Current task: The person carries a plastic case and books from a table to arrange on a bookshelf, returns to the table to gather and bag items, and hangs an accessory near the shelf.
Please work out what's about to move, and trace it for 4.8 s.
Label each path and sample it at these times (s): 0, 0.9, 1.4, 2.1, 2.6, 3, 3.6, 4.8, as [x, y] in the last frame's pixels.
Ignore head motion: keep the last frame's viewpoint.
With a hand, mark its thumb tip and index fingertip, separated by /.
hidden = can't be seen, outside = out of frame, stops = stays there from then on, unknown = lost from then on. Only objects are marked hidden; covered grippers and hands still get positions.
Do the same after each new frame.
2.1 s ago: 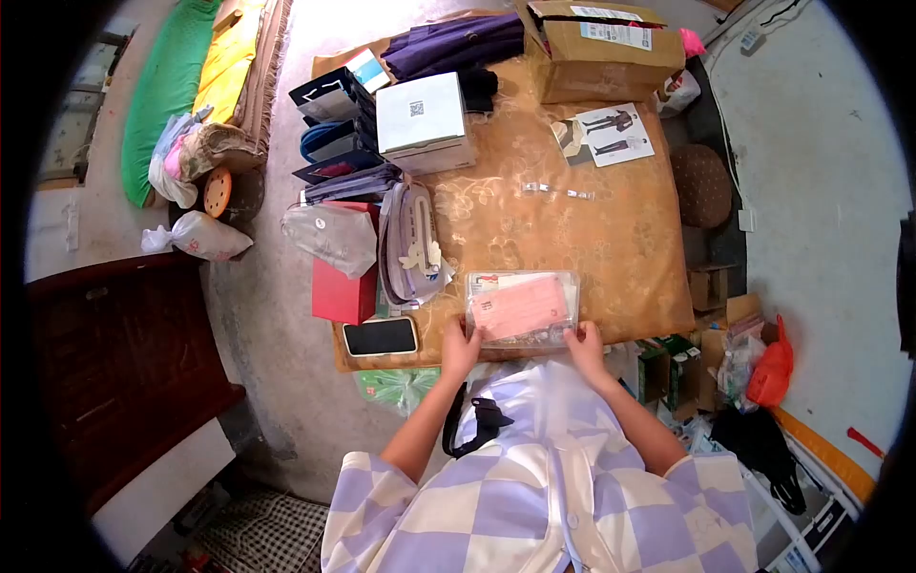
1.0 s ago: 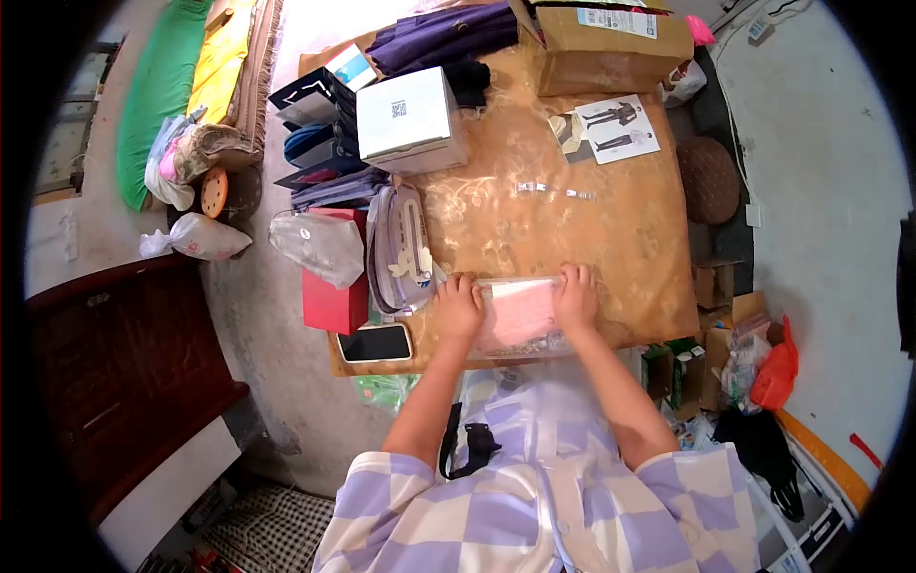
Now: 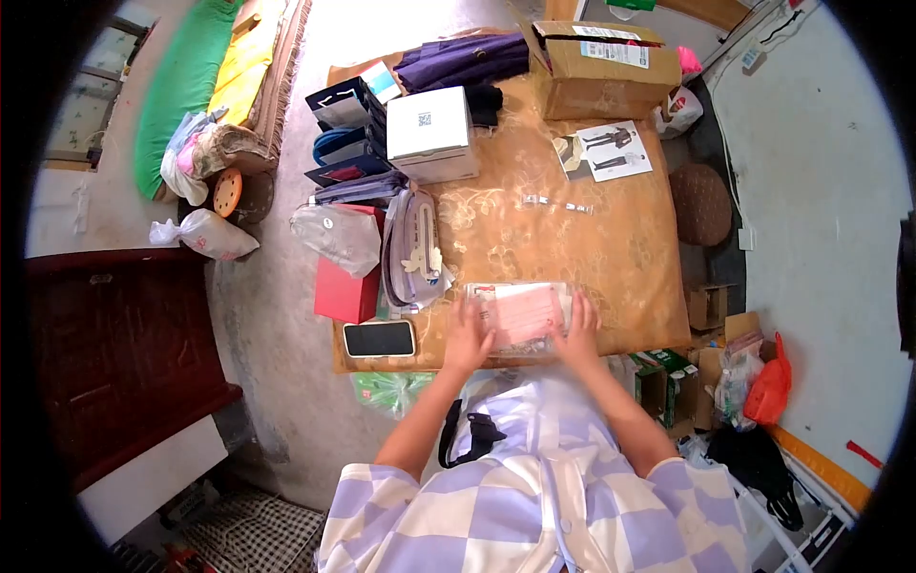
clear plastic case with pink papers: [520, 318] [518, 318] [519, 319] [519, 319] [515, 323] [525, 337] [627, 493] outside
left hand: [494, 330]/[474, 296] [470, 338]/[465, 316] [468, 339]/[465, 322] [473, 339]/[463, 321] [470, 345]/[472, 326] [485, 345]/[489, 324] [588, 508]/[592, 485] outside
right hand: [552, 328]/[574, 296] [562, 334]/[574, 312] [564, 341]/[575, 311] [561, 340]/[572, 314] [565, 336]/[569, 323] [577, 359]/[582, 349] [611, 503]/[619, 493] outside

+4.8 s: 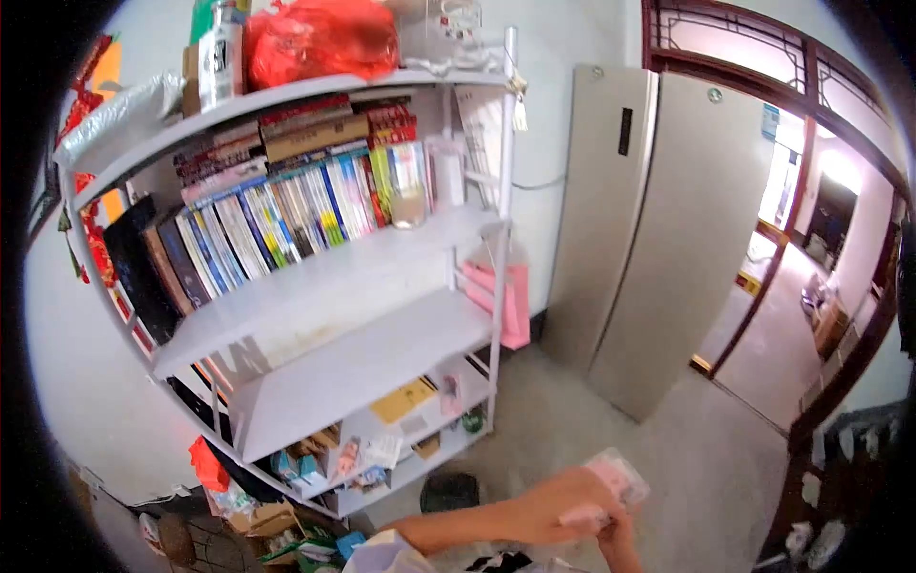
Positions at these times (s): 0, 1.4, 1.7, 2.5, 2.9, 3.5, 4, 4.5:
clear plastic case with pink papers: [608, 484] [470, 213] [474, 208] [467, 150] [437, 160] [430, 161] [440, 165] [442, 162]
left hand: [591, 527]/[610, 508] [455, 238]/[433, 230] [450, 244]/[453, 221] [478, 186]/[464, 170] [458, 192]/[441, 186] [458, 188]/[432, 184] [462, 192]/[447, 191] [452, 196]/[440, 188]
right hand: [613, 504]/[613, 491] [490, 231]/[489, 241] [495, 222]/[493, 209] [469, 177]/[484, 172] [448, 178]/[448, 183] [443, 183]/[443, 191] [454, 200]/[453, 196] [461, 176]/[463, 162]

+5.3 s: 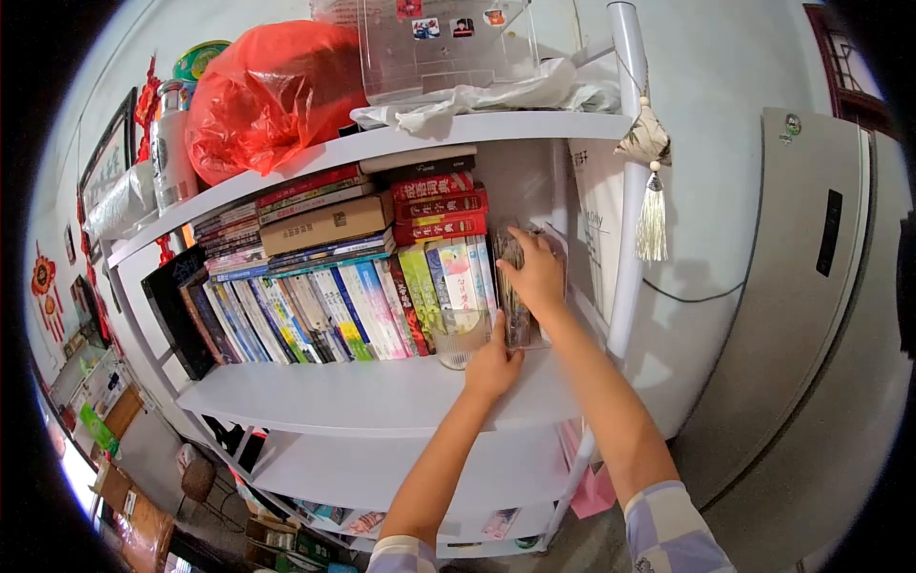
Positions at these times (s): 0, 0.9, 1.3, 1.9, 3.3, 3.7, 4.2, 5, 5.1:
clear plastic case with pink papers: [512, 289] [518, 288] [511, 287] [509, 280] [509, 288] [509, 288] [516, 288] [537, 287] [535, 284]
right hand: [505, 261]/[515, 226] [507, 269]/[520, 228] [501, 266]/[518, 230] [521, 270]/[526, 230] [483, 236]/[509, 227] [481, 235]/[503, 224] [498, 244]/[506, 232] [531, 237]/[542, 223] [527, 239]/[539, 226]

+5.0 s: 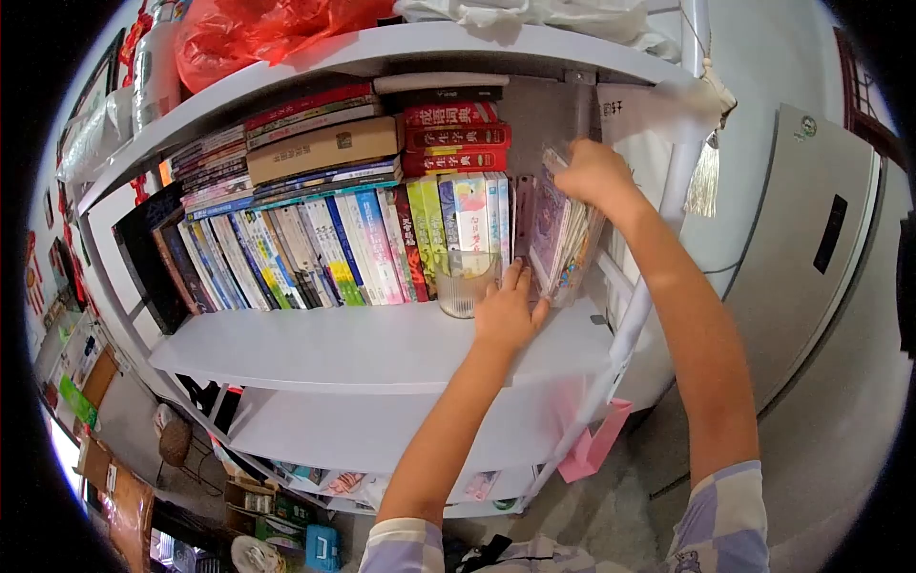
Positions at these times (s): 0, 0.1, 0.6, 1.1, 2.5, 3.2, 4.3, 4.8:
clear plastic case with pink papers: [564, 232] [562, 229] [551, 243] [555, 251] [573, 241] [550, 227] [524, 225] [527, 220]
left hand: [543, 301]/[523, 271] [542, 303]/[526, 271] [546, 306]/[530, 279] [544, 309]/[529, 284] [504, 210]/[511, 202] [513, 225]/[524, 188] [540, 251]/[505, 243] [536, 267]/[517, 244]
right hand: [566, 177]/[575, 165] [563, 178]/[573, 168] [552, 197]/[558, 186] [547, 209]/[585, 166] [564, 259]/[603, 234] [534, 243]/[569, 220] [498, 300]/[537, 248] [530, 258]/[526, 260]

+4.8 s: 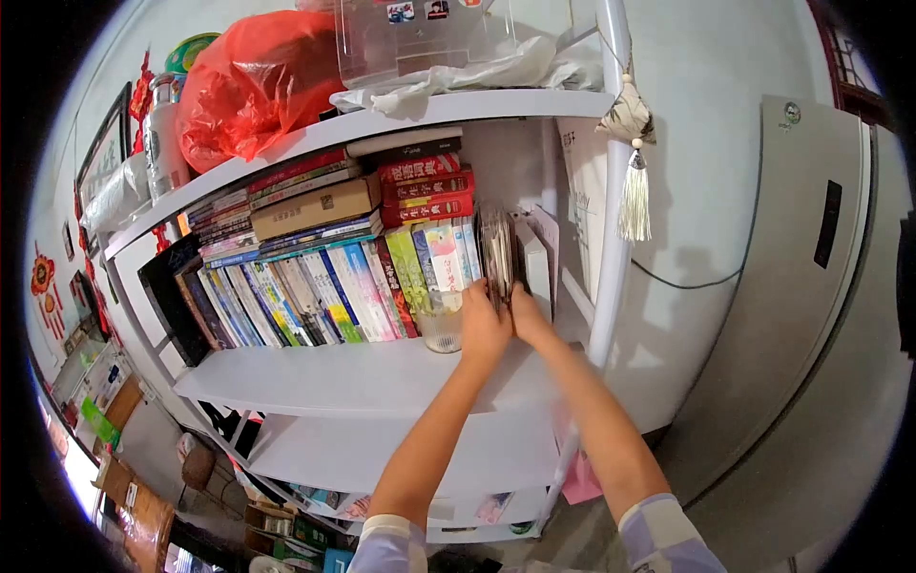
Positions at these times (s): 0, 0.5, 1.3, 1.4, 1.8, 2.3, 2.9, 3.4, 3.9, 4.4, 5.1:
left hand: [503, 302]/[484, 282] [498, 318]/[485, 297] [493, 322]/[490, 320] [490, 322]/[489, 323] [503, 325]/[502, 322] [539, 478]/[540, 481] outside outside unknown
right hand: [508, 292]/[508, 294] [513, 284]/[505, 291] [503, 312]/[517, 278] [500, 304]/[516, 268] [477, 312]/[511, 269] [486, 326]/[519, 283] [499, 302]/[522, 266] [328, 528]/[330, 495] outside outside outside/[172, 571]

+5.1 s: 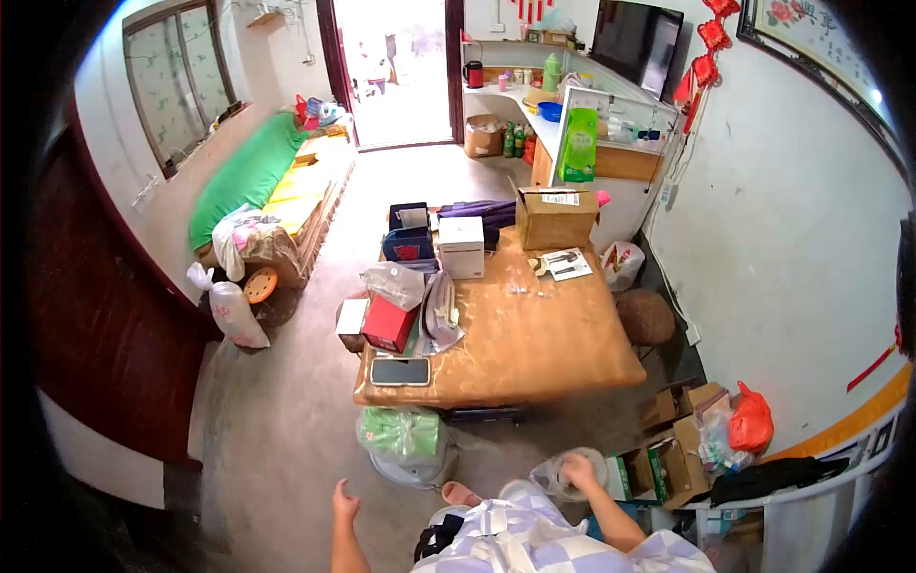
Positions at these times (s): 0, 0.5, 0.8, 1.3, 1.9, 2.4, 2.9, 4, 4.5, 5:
red box: [389, 318] [388, 317] [401, 320] [443, 318] [456, 317] stops
translucent plastic bag: [394, 282] [394, 282] [392, 287] [439, 303] [454, 306] stops
lilac zip pouch: [439, 311] [439, 311] [433, 312] [453, 302] [476, 291] stops
green book with papers: hidden hidden hidden [388, 306] [402, 310] [398, 306] [393, 276] [363, 289] [438, 337] [485, 342]
white book with red spine and blue picture: hidden [402, 216] [402, 216] [402, 216] [402, 216] [406, 221] [407, 226] [384, 300] [466, 328] [491, 341]
left hand: [356, 495]/[355, 498] [377, 325]/[363, 318] [394, 309]/[375, 301] [427, 319]/[415, 310] [393, 319]/[376, 317] [392, 308]/[384, 316] [388, 287]/[379, 289] [374, 318]/[365, 318] [424, 356]/[423, 341] [461, 357]/[458, 343]
right hand: [558, 469]/[561, 457] [479, 350]/[490, 340] [404, 295]/[419, 284] [462, 313]/[468, 308] [462, 262]/[465, 241] [427, 210]/[424, 200] [428, 219]/[424, 206] [378, 276]/[373, 275] [451, 323]/[468, 299] [497, 353]/[502, 339]

